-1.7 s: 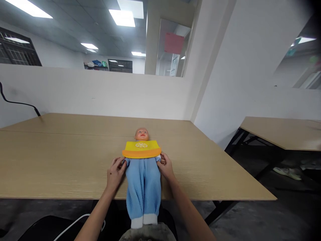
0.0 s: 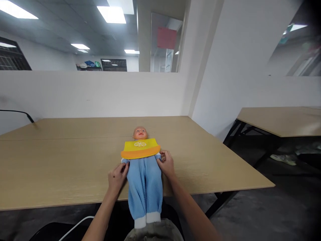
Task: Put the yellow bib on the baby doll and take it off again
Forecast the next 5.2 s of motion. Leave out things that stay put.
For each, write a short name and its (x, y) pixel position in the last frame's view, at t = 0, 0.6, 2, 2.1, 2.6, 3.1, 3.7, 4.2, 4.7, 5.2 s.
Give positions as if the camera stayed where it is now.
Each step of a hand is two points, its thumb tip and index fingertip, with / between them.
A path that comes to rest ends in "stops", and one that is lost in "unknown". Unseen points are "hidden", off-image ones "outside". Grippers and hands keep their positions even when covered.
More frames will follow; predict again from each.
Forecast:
left hand: (128, 164)/(128, 167) (124, 176)/(124, 178) (134, 216)/(143, 209) (135, 216)/(142, 209) (136, 218)/(143, 212) (134, 216)/(142, 209) (143, 216)/(144, 211) (142, 216)/(144, 211) (141, 216)/(145, 211) (139, 220)/(143, 214)

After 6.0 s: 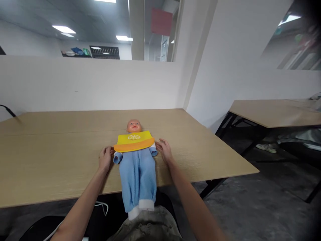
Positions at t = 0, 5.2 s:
yellow bib with orange pocket: (134, 141) (133, 167)
baby doll in blue overalls: (136, 163) (137, 192)
left hand: (111, 147)/(113, 148) (129, 145)/(127, 146)

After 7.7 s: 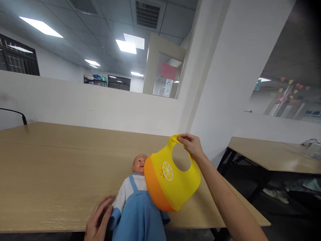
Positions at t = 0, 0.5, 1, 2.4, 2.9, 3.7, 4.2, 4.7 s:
yellow bib with orange pocket: (172, 175) (182, 168) (173, 168) (180, 178) stops
baby doll in blue overalls: (140, 206) (140, 206) (140, 206) (140, 206) (138, 206) (141, 186) (140, 184) hidden
left hand: (110, 205)/(112, 197) (111, 216)/(116, 204) (113, 217)/(116, 204) unknown
right hand: (175, 138)/(176, 138) (178, 135)/(179, 135) (183, 142)/(184, 142) (188, 189)/(187, 185) (150, 160)/(141, 164) (150, 149)/(142, 151) (148, 147)/(143, 152) (165, 187)/(163, 182)

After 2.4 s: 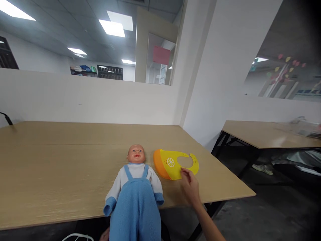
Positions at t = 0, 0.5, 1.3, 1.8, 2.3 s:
baby doll in blue overalls: (136, 192) (135, 191) (137, 173) (136, 172) hidden
right hand: (182, 172)/(181, 169) (146, 148)/(137, 153) (145, 138)/(137, 141) (143, 136)/(139, 141) (159, 172)/(158, 168)

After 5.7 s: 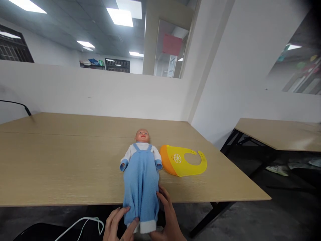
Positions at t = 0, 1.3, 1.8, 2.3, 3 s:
yellow bib with orange pocket: (182, 161) (182, 161) (182, 161) (179, 158) (176, 154)
right hand: (149, 227)/(158, 194) (150, 213)/(156, 187) (198, 172)/(201, 171) unknown

